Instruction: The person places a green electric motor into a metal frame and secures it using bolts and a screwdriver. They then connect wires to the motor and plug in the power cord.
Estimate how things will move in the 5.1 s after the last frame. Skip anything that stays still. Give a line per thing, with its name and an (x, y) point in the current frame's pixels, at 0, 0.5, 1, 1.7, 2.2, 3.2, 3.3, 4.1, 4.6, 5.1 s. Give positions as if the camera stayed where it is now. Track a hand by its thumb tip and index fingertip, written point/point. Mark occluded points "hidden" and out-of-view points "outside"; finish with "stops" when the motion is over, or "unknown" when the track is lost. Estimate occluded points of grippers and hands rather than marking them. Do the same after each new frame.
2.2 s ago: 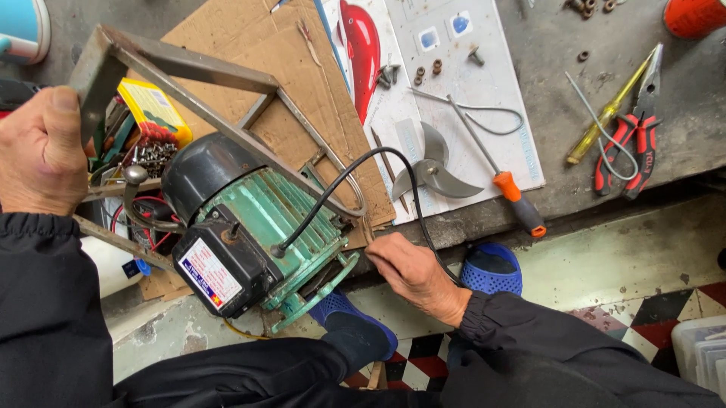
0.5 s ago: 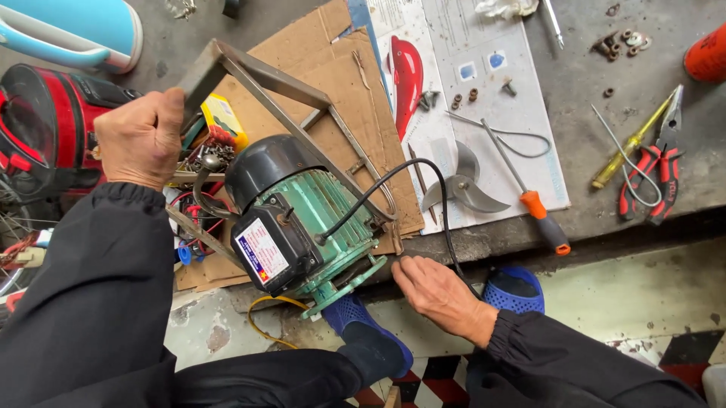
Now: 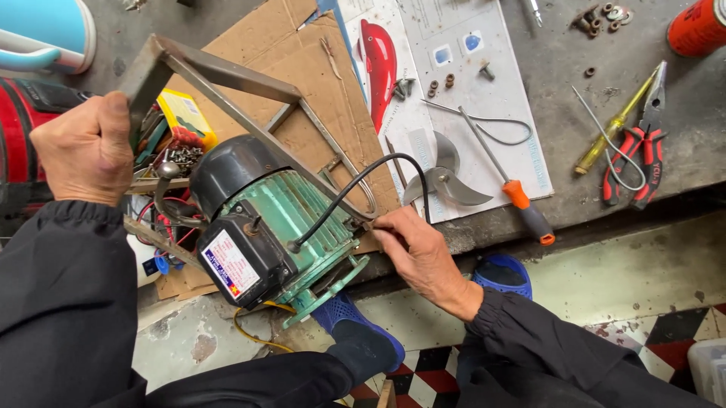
right hand: (380, 237)/(375, 229) (374, 246)/(366, 228) (370, 244)/(359, 232) (369, 242)/(352, 228) (362, 237)/(353, 230) (363, 247)/(352, 234) (363, 245)/(353, 231) (370, 238)/(355, 228) stops

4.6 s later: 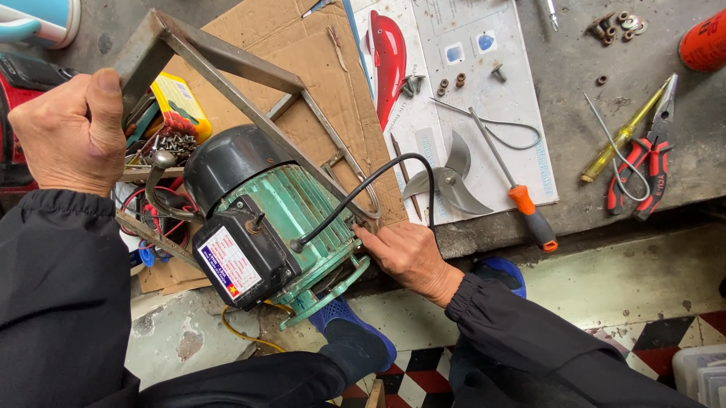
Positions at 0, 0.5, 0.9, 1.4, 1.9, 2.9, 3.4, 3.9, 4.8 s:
right hand: (370, 237)/(358, 227) (372, 236)/(358, 223) (374, 235)/(358, 221) (381, 252)/(362, 231) (377, 250)/(358, 227) (373, 233)/(352, 216) (370, 232)/(351, 221) (370, 236)/(350, 222) (375, 242)/(346, 223)

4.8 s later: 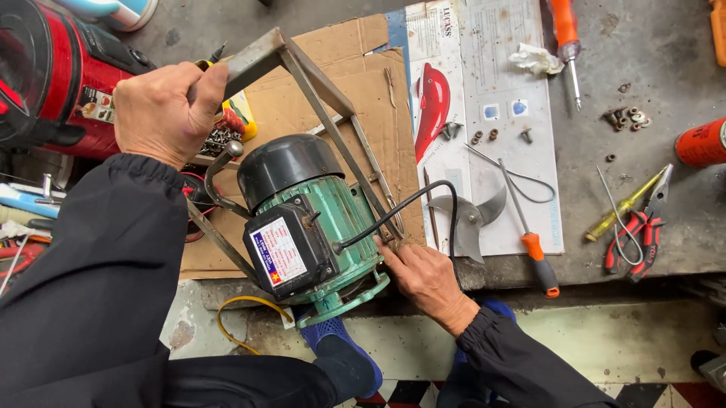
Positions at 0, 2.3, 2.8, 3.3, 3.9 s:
green electric motor: (309, 227) hidden (323, 225) (310, 226) (325, 207)
metal frame: (289, 122) hidden (273, 149) (245, 167) (286, 143)
right hand: (398, 256)/(377, 234) (484, 305)/(472, 301) (365, 292)/(360, 301) (354, 292)/(350, 307) (349, 298)/(349, 320)

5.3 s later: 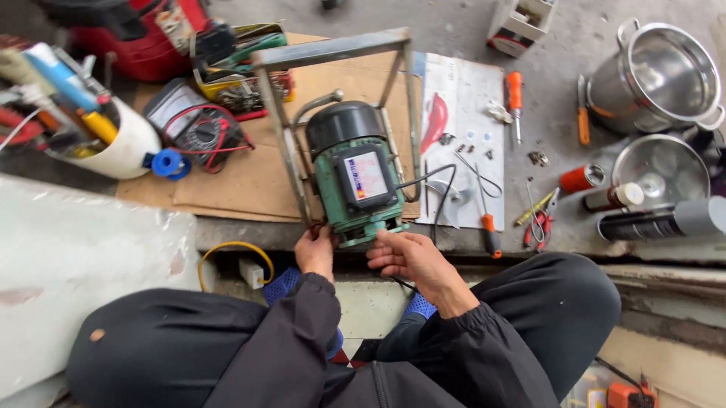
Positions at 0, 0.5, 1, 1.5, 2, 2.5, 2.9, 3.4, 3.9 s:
metal frame: (340, 100) (325, 101) (333, 101) (343, 99) (345, 105) stops
left hand: (327, 228)/(326, 227) (319, 227)/(318, 223) (324, 227)/(317, 221) (317, 224)/(316, 221) (259, 168)/(270, 169) (245, 160)/(260, 153) (251, 161)/(264, 154) (254, 165)/(267, 157) (272, 152)/(288, 146)
right hand: (382, 232)/(379, 245) (419, 209)/(414, 211) (435, 191)/(421, 199) (425, 204)/(393, 227) (445, 209)/(423, 235) (446, 206)/(424, 233) (445, 205)/(422, 234) (446, 206)/(424, 234) (447, 213)/(423, 240)

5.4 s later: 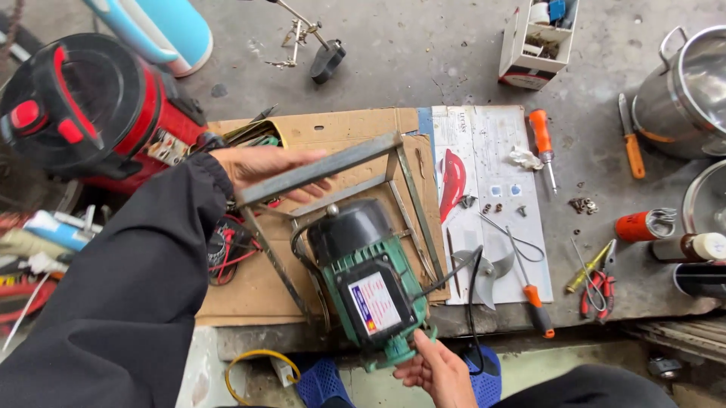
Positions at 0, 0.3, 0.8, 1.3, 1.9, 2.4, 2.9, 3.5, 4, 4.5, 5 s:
green electric motor: (369, 281) (360, 275) (363, 279) (361, 270) (356, 250) (344, 231) (341, 250) (339, 272) stops
metal frame: (337, 210) (323, 215) (327, 222) (317, 222) (276, 222) (252, 223) (237, 231) (266, 259) stops
three-bladed steel cutter: (485, 269) (485, 269) (485, 269) (485, 269) (485, 269) (485, 269) (485, 269) (485, 269) (479, 258) (538, 261) (538, 261)
left hand: (316, 157)/(330, 180) (332, 176)/(343, 199) (348, 193)/(353, 217) (355, 190)/(364, 219) (297, 211)/(313, 224) (264, 232)/(278, 240) (265, 214)/(282, 230) (66, 257)/(114, 237) (115, 351)/(123, 314) (227, 286)/(232, 280) (213, 275)/(236, 263)
right hand: (422, 336)/(407, 349) (416, 339)/(400, 349) (419, 346)/(397, 353) (416, 339)/(391, 354) (430, 270)/(418, 303) (420, 225)/(426, 257) (491, 222)/(473, 235) (522, 309)/(516, 307) (460, 264)/(465, 255) (519, 266)/(526, 259) (390, 326)/(390, 311)

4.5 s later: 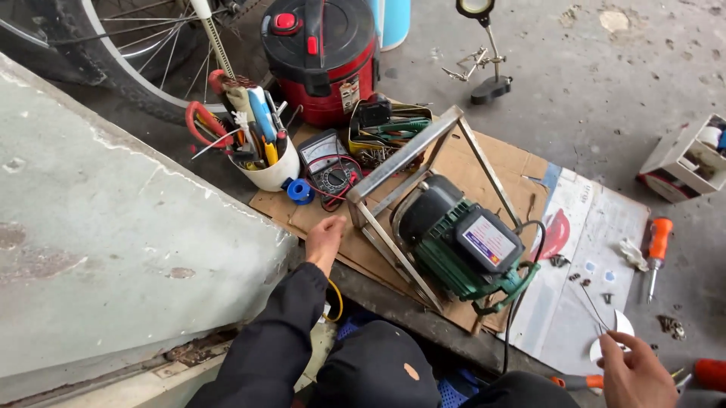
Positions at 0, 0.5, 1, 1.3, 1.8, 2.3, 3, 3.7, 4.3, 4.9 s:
yellow tin of tools and screws: (388, 134) (388, 134) (388, 134) (388, 134) (388, 134) (388, 134) (394, 146) (422, 105) stops
left hand: (341, 221)/(341, 221) (338, 207)/(350, 210) (316, 192)/(324, 193) (310, 192)/(319, 191) (369, 168)/(366, 149) (375, 158)/(372, 143) (376, 152)/(363, 149) (414, 122)/(400, 122) (371, 101)/(367, 107) (374, 152)/(390, 170)
right hand: (607, 343)/(613, 343) (518, 300)/(516, 292) (516, 304)/(513, 296) (518, 305)/(518, 298) (528, 307)/(527, 301) (534, 313)/(531, 306) (525, 322)/(525, 319) (540, 313)/(537, 304) (641, 309)/(602, 304) (549, 278)/(525, 290)

